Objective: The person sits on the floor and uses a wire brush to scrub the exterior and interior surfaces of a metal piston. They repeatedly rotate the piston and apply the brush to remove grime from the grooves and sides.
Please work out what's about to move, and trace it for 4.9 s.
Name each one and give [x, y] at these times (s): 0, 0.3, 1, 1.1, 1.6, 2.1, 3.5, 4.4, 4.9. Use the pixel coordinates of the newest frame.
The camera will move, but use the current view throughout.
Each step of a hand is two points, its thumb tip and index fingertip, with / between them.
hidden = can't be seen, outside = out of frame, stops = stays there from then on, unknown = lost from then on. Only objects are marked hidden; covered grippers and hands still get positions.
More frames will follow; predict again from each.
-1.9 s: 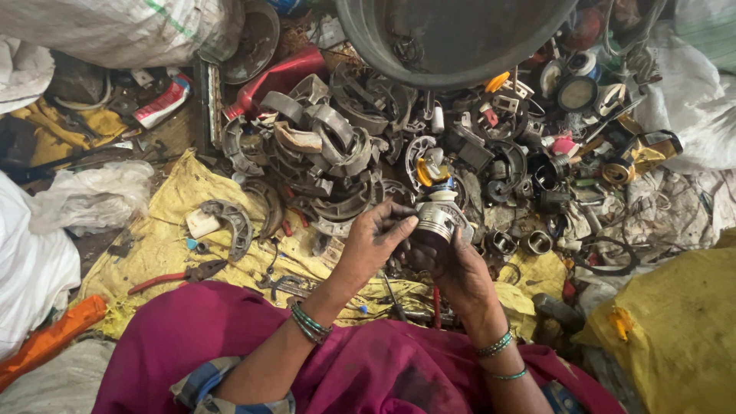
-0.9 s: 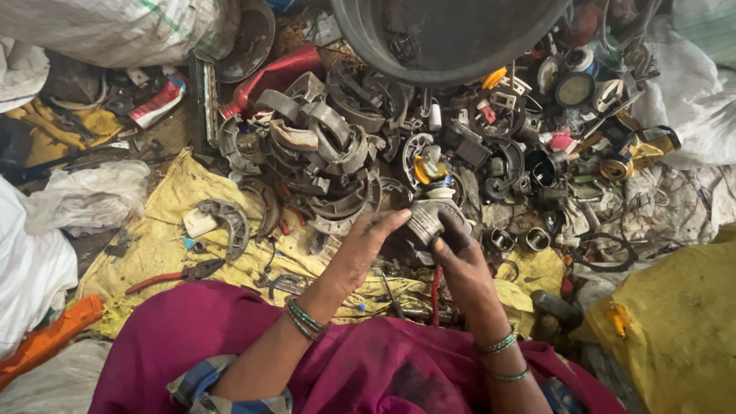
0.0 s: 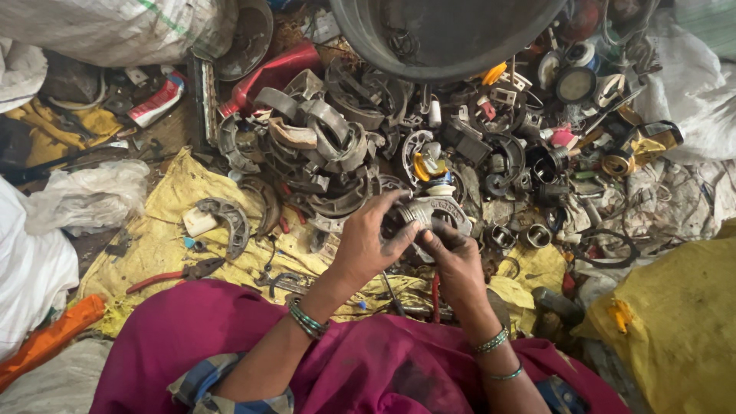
shiny silver metal piston: [414, 217] [420, 220] [419, 217] [419, 217] [415, 217] [419, 216] [485, 206] [420, 227] [419, 231]
left hand: [417, 225]/[406, 193] [423, 234]/[413, 204] [417, 242]/[411, 205] [413, 244]/[411, 204] [412, 247]/[407, 205] [418, 243]/[401, 212] [388, 246]/[396, 251] [421, 254]/[423, 205] [424, 256]/[420, 207]
right hand: [425, 235]/[417, 225] [429, 234]/[424, 225] [432, 232]/[423, 221] [431, 231]/[423, 221] [426, 231]/[418, 224] [445, 223]/[434, 220] [474, 213]/[477, 205] [427, 240]/[433, 210] [440, 231]/[430, 214]

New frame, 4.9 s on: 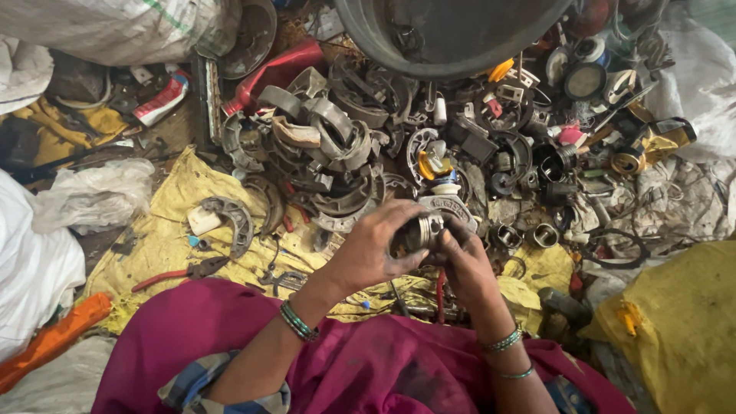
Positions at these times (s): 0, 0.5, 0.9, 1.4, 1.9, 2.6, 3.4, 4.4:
shiny silver metal piston: [423, 232] [423, 239] [422, 239] [420, 240] [429, 241] [437, 217] [420, 241] [407, 259]
thin metal piston ring: hidden hidden hidden hidden hidden [404, 232] [370, 202] [355, 189]
left hand: [428, 258]/[425, 209] [428, 264]/[429, 213] [423, 263]/[425, 213] [424, 269]/[425, 214] [427, 260]/[441, 221] [410, 220]/[412, 208] [373, 190]/[375, 179] [361, 174]/[355, 171]
right hand: [445, 232]/[435, 214] [449, 225]/[436, 226] [444, 226]/[434, 220] [442, 224]/[427, 224] [449, 222]/[437, 221] [455, 224]/[445, 214] [412, 262]/[416, 223] [412, 243]/[408, 253]

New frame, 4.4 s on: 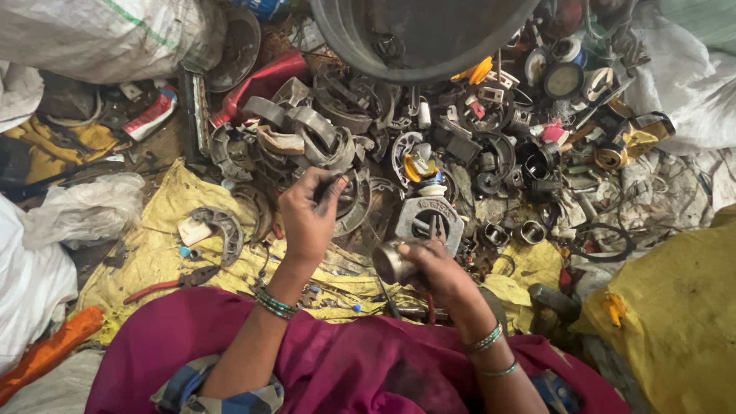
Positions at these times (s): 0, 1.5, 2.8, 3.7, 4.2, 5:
shiny silver metal piston: [394, 262] [441, 202] [4, 162] hidden hidden hidden
dark grimy metal piston: [496, 235] [496, 235] [496, 235] [496, 235] [526, 232] [412, 241]
left hand: [344, 181]/[338, 179] [401, 165]/[389, 94] outside [401, 230]/[396, 201] [396, 240]/[393, 210] [419, 262]/[413, 210]
right hand: [398, 247]/[396, 257] [447, 211]/[445, 196] [430, 211]/[422, 203] [658, 246]/[658, 237] [500, 246]/[509, 220] [437, 239]/[430, 228]

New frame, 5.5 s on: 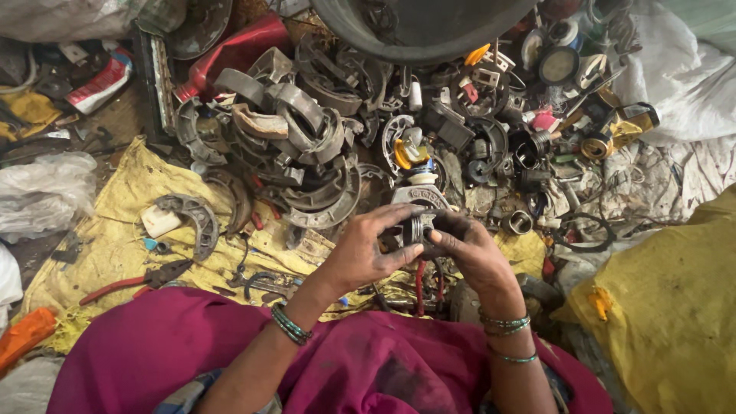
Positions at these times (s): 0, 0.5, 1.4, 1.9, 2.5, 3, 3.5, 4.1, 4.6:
dark grimy metal piston: [413, 232] [411, 232] [402, 238] [424, 240] [423, 246] [415, 234] [404, 227] [390, 219] [395, 222]
left hand: [419, 251]/[418, 209] [412, 250]/[412, 215] [399, 254]/[399, 223] [418, 259]/[437, 223] [428, 275]/[423, 220] [429, 261]/[408, 210] [397, 218]/[395, 215] [396, 207]/[385, 195] [410, 239]/[395, 193]
right hand: [434, 233]/[422, 215] [429, 235]/[422, 216] [415, 250]/[416, 215] [445, 226]/[433, 218] [452, 209]/[421, 217] [438, 203]/[406, 216] [422, 211]/[391, 218] [421, 217]/[411, 228] [424, 215]/[405, 222]

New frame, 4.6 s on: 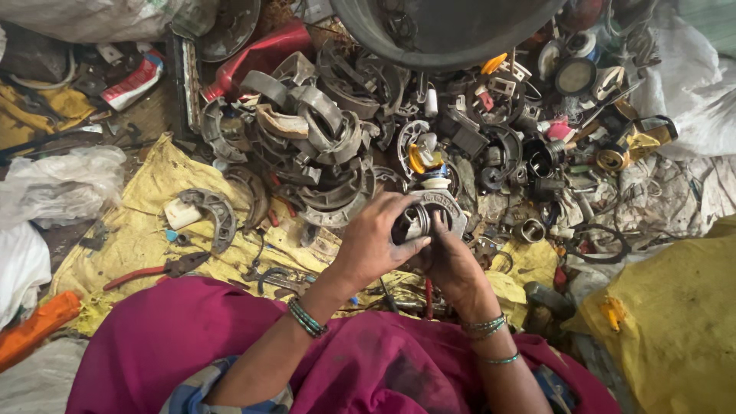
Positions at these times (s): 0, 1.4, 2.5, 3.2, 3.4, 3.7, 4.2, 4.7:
left hand: [427, 241]/[413, 195] [432, 249]/[417, 204] [420, 260]/[431, 208] [438, 263]/[432, 205] [436, 260]/[421, 205] [435, 254]/[419, 203] [430, 237]/[410, 197] [405, 205]/[400, 207]
right hand: [441, 219]/[421, 226] [437, 226]/[424, 222] [428, 260]/[432, 209] [433, 240]/[430, 214] [455, 220]/[426, 220] [439, 227]/[419, 219] [438, 224]/[420, 218] [406, 241]/[409, 212]

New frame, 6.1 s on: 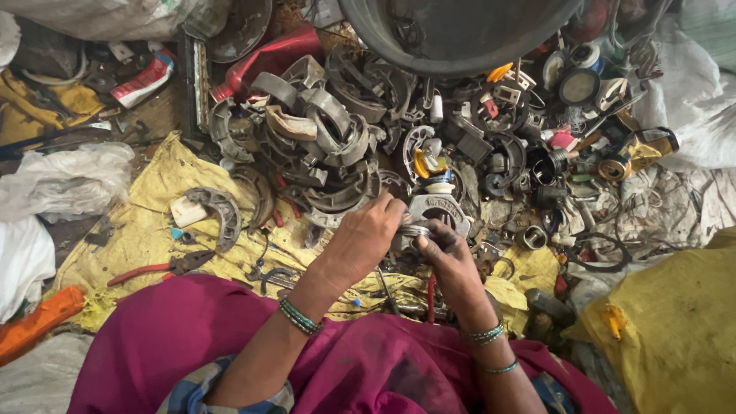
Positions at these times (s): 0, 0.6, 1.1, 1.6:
dark grimy metal piston: [413, 233] [409, 236] [414, 246] [428, 233]
left hand: [397, 218]/[396, 215] [399, 215]/[397, 215] [411, 222]/[411, 214] [404, 230]/[415, 215]
right hand: [418, 238]/[414, 228] [417, 239]/[409, 219] [417, 253]/[407, 219] [426, 246]/[429, 214]

